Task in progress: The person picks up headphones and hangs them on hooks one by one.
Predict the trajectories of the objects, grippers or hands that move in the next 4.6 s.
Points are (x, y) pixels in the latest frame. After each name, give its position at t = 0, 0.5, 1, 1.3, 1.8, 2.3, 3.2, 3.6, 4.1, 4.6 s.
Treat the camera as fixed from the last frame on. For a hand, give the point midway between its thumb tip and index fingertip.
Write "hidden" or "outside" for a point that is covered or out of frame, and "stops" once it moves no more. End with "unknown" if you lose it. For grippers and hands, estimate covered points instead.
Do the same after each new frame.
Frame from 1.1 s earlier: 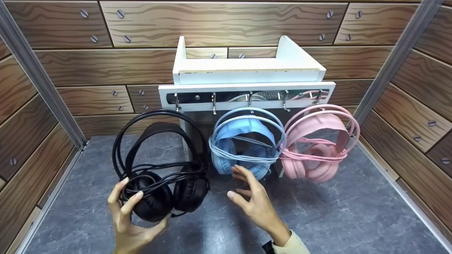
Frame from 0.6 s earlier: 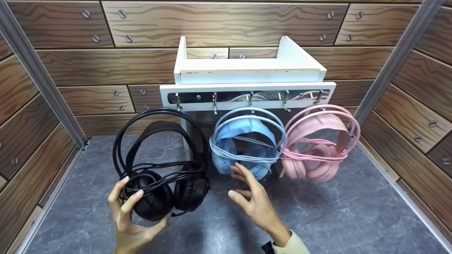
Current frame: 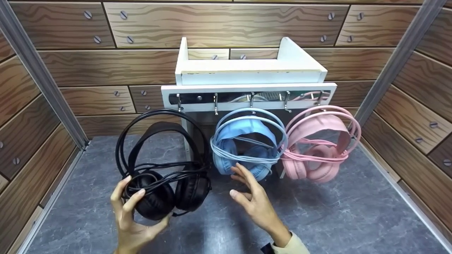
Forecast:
black headphones: (164, 169) (168, 168) (169, 168) (170, 166) (171, 165) (173, 164) (178, 162) stops
left hand: (165, 201) (168, 200) (168, 200) (169, 198) (171, 198) (172, 197) (177, 195) (176, 195) (176, 192) (176, 190)

